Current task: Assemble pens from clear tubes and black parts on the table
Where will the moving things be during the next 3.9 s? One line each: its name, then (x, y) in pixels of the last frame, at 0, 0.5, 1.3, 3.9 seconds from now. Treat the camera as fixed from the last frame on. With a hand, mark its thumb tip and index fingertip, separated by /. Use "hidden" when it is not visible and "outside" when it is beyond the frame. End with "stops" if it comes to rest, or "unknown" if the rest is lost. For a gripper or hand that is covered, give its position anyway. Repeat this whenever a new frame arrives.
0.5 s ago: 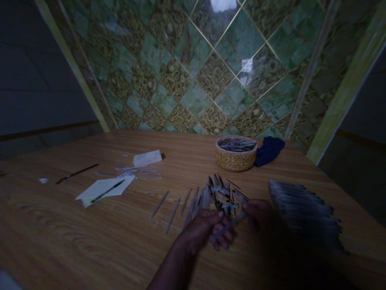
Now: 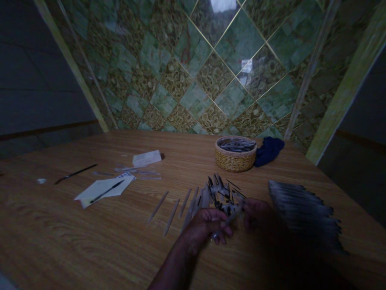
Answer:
clear pen tube: (227, 222) (249, 201) (247, 201) (239, 215)
left hand: (228, 224)/(230, 223) (218, 211)/(220, 212) (231, 212)/(233, 212) (239, 228)/(235, 219)
right hand: (242, 204)/(240, 215) (250, 193)/(252, 198) (249, 193)/(250, 197) (238, 205)/(239, 209)

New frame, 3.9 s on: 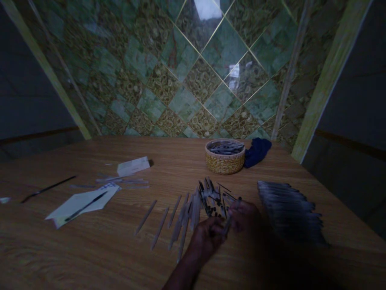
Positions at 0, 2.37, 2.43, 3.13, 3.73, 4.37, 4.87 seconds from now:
clear pen tube: hidden hidden (202, 205) (209, 213) (200, 207) (197, 210) (206, 221)
small clear pen tip: hidden hidden hidden hidden (218, 215) (217, 219) (214, 234)
right hand: (228, 211)/(230, 214) (232, 228)/(229, 234) (233, 227)/(229, 232) (223, 217)/(223, 220) (215, 217)/(217, 216) (220, 217)/(222, 218) (216, 239)/(218, 243)

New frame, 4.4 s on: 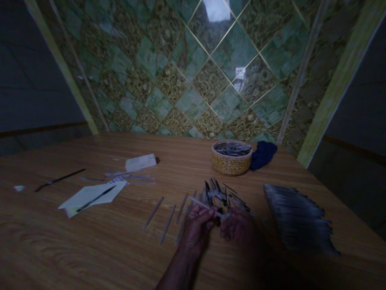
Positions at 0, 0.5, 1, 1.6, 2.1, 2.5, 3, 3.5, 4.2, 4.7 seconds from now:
clear pen tube: (206, 207) (214, 219) (224, 224) (225, 222) (220, 216) (217, 217) (216, 215) (216, 214) (222, 216) (234, 223)
small clear pen tip: (226, 217) (221, 232) hidden hidden hidden hidden hidden hidden hidden hidden
thin black ink refill: hidden hidden hidden hidden hidden hidden hidden (254, 214) (255, 211) (244, 221)
left hand: (215, 211)/(210, 208) (221, 225)/(219, 223) (229, 234)/(223, 234) (229, 234)/(230, 234) (224, 221)/(221, 224) (221, 219)/(219, 221) unknown
right hand: (230, 215)/(230, 217) (223, 237)/(225, 241) unknown

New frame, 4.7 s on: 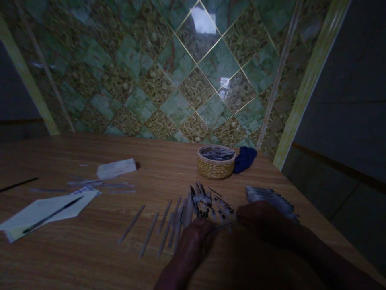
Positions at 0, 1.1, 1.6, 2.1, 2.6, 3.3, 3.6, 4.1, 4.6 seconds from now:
clear pen tube: (220, 227) (206, 213) (208, 217) (217, 217) (218, 219) (219, 222) stops
small black pen cap: hidden hidden (223, 209) (229, 205) (229, 207) (230, 212) (230, 214) hidden hidden
left hand: (210, 232)/(217, 232) (208, 222)/(209, 221) (208, 225)/(210, 225) (214, 229)/(214, 234) (215, 231)/(215, 237) (215, 232)/(215, 239) (215, 234)/(211, 243) (214, 236)/(211, 244) (213, 234)/(207, 240)
right hand: (245, 219)/(245, 226) (227, 217)/(225, 219) (225, 210)/(221, 212) (231, 206)/(227, 205) (230, 208)/(227, 208) (231, 213)/(230, 215) (231, 215)/(231, 217) (231, 215)/(231, 218) (228, 211)/(237, 223)

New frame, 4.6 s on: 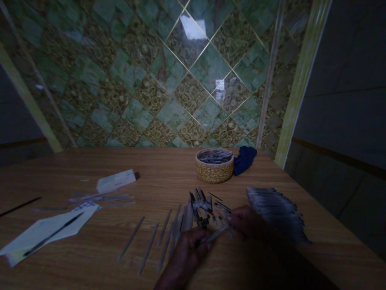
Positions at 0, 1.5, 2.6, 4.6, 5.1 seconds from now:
clear pen tube: (217, 234) (216, 233) (216, 225) (263, 191) hidden
left hand: (212, 244)/(207, 251) (213, 244)/(207, 250) (212, 238)/(210, 246) (182, 224)/(181, 224) (192, 236)/(194, 240)
right hand: (227, 218)/(237, 230) (227, 220)/(231, 225) (227, 208)/(228, 213) (262, 193)/(261, 195) (228, 221)/(229, 226)

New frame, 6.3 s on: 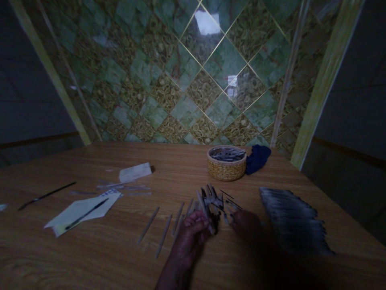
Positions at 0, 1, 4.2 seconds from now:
clear pen tube: (205, 213) (200, 218) (223, 232)
left hand: (211, 223)/(206, 217) (213, 223)/(207, 220) (229, 242)/(224, 246)
right hand: (234, 222)/(235, 224) (225, 219)/(228, 219) (224, 217)/(227, 225)

